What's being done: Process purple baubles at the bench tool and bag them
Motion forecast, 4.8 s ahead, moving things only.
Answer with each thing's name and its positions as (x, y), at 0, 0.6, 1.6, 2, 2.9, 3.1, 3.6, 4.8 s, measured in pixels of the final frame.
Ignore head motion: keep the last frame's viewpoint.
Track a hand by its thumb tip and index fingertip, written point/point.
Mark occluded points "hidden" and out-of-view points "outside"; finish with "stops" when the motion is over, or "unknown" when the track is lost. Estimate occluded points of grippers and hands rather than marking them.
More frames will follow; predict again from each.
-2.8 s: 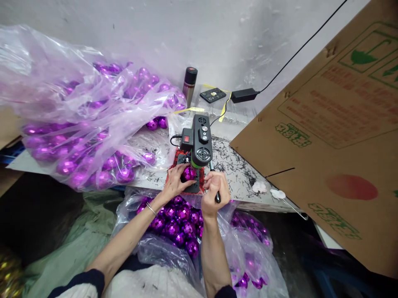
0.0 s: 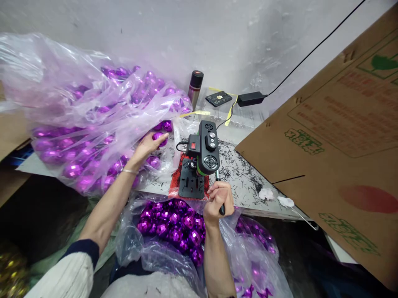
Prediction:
black drill press lever: (222, 209) (226, 207) (219, 209) (217, 210) (220, 209) (226, 207) (219, 209) (230, 206)
purple bauble: hidden (183, 178) (195, 179) (195, 179) (194, 179) (189, 195) hidden hidden
purple bauble: (154, 161) (154, 161) (154, 161) (154, 161) (154, 161) (154, 161) (154, 162) (190, 178)
right hand: (221, 189)/(208, 199) (224, 186)/(211, 198) (219, 192)/(207, 199) (218, 195)/(205, 200) (222, 192)/(209, 199) (223, 188)/(211, 198) (218, 191)/(207, 199) (227, 183)/(213, 196)

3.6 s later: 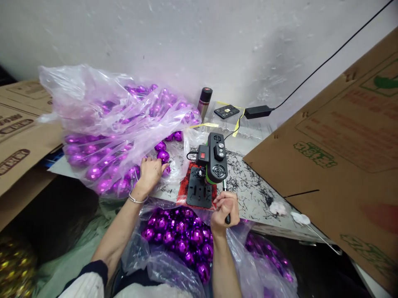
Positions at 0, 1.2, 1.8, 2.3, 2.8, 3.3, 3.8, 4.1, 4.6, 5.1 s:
black drill press lever: (228, 218) (239, 214) (227, 219) (225, 219) (220, 216) (238, 215) (233, 217) (232, 217) (242, 211) (239, 214)
purple bauble: (165, 169) (198, 186) (202, 187) (203, 187) (203, 186) (195, 207) hidden hidden hidden hidden
purple bauble: (163, 156) (163, 156) (163, 156) (163, 156) (163, 156) (163, 156) (163, 156) (169, 154) (191, 184) (198, 183)
left hand: (170, 162)/(163, 167) (200, 192)/(197, 178) (204, 194)/(199, 179) (204, 193)/(200, 179) (205, 194)/(201, 179) (198, 218)/(197, 196) (172, 160)/(170, 152) (175, 154)/(171, 148) (193, 182)/(189, 177) (200, 190)/(195, 176)
right hand: (227, 200)/(215, 208) (236, 191)/(222, 204) (228, 201)/(215, 208) (226, 205)/(213, 209) (223, 205)/(212, 209) (236, 193)/(222, 203) (233, 197)/(219, 207) (231, 198)/(219, 207) (240, 187)/(224, 201) (236, 191)/(222, 203)

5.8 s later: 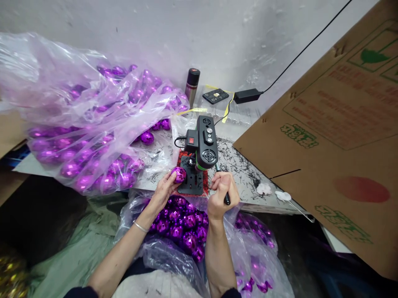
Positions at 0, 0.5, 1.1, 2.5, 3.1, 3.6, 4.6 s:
black drill press lever: (227, 199) (226, 199) (226, 200) (217, 204) (216, 203) (229, 198) (221, 201)
purple bauble: (178, 175) (189, 173) (193, 175) (194, 176) (194, 176) (194, 177) hidden
purple bauble: (147, 137) (147, 137) (147, 137) (147, 137) (147, 137) (147, 137) (156, 137)
left hand: (178, 171)/(179, 171) (191, 179)/(185, 166) (195, 183)/(191, 169) (197, 183)/(192, 168) (196, 182)/(193, 168) (195, 183)/(192, 169) (160, 143)/(155, 131)
right hand: (226, 177)/(212, 191) (224, 178)/(212, 191) (224, 179)/(211, 191) (216, 190)/(204, 195) (217, 190)/(205, 196) (226, 178)/(212, 191) (220, 182)/(208, 192)

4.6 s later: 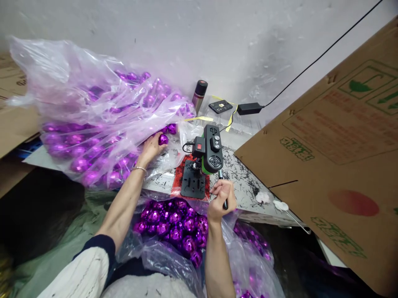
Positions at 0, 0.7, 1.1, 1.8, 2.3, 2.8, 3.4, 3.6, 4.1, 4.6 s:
black drill press lever: (225, 204) (237, 195) (235, 197) (226, 204) (219, 206) (218, 206) (234, 199) (231, 201) (225, 204) (225, 204)
purple bauble: (163, 140) (186, 179) (191, 178) (196, 178) (197, 179) (197, 179) (195, 182) (188, 205) hidden hidden
left hand: (166, 146)/(162, 134) (189, 185)/(185, 172) (192, 184)/(187, 170) (199, 186)/(195, 171) (199, 186)/(195, 172) (198, 185)/(195, 172) (197, 190)/(194, 175) (193, 214)/(190, 189) (172, 135)/(176, 127) unknown
right hand: (225, 186)/(213, 195) (235, 174)/(221, 190) (233, 177)/(221, 191) (225, 185)/(213, 194) (220, 193)/(208, 198) (219, 194)/(208, 198) (231, 180)/(218, 193) (231, 181)/(217, 193) (225, 185)/(212, 195) (225, 185)/(213, 195)

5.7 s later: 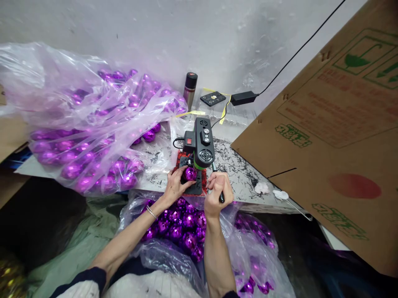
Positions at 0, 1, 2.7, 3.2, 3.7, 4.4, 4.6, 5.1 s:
black drill press lever: (221, 197) (212, 201) (216, 203) (215, 202) (215, 201) (214, 200) (214, 200) (226, 193)
purple bauble: (149, 135) (149, 135) (149, 135) (149, 135) (149, 135) (155, 130) (162, 140) (184, 172)
left hand: (193, 180)/(188, 167) (195, 182)/(190, 169) (193, 216)/(191, 205) unknown
right hand: (219, 178)/(207, 189) (214, 189)/(202, 194) (216, 186)/(204, 194) (219, 188)/(205, 198) (215, 186)/(204, 194) (212, 185)/(202, 193) (213, 184)/(203, 192) (222, 172)/(210, 187)

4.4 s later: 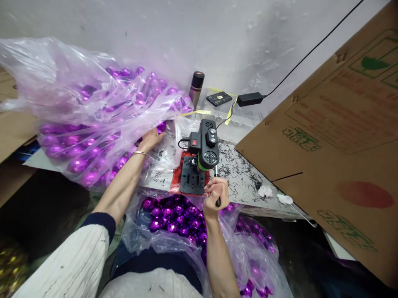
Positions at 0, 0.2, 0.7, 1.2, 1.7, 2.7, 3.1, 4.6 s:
black drill press lever: (218, 201) (218, 202) (231, 195) (227, 198) (218, 202) (211, 202) (228, 197) (224, 199)
purple bauble: (160, 128) (167, 139) (187, 172) (195, 176) (196, 176) (196, 176) (196, 175) hidden
purple bauble: (160, 126) (160, 126) (160, 126) (160, 126) (160, 126) (160, 126) (160, 126) (161, 142)
right hand: (216, 186)/(206, 194) (218, 185)/(207, 193) (228, 174)/(215, 188) (225, 177)/(213, 189) (218, 188)/(206, 194) (216, 190)/(205, 196) (228, 178)/(214, 189) (224, 180)/(210, 190)

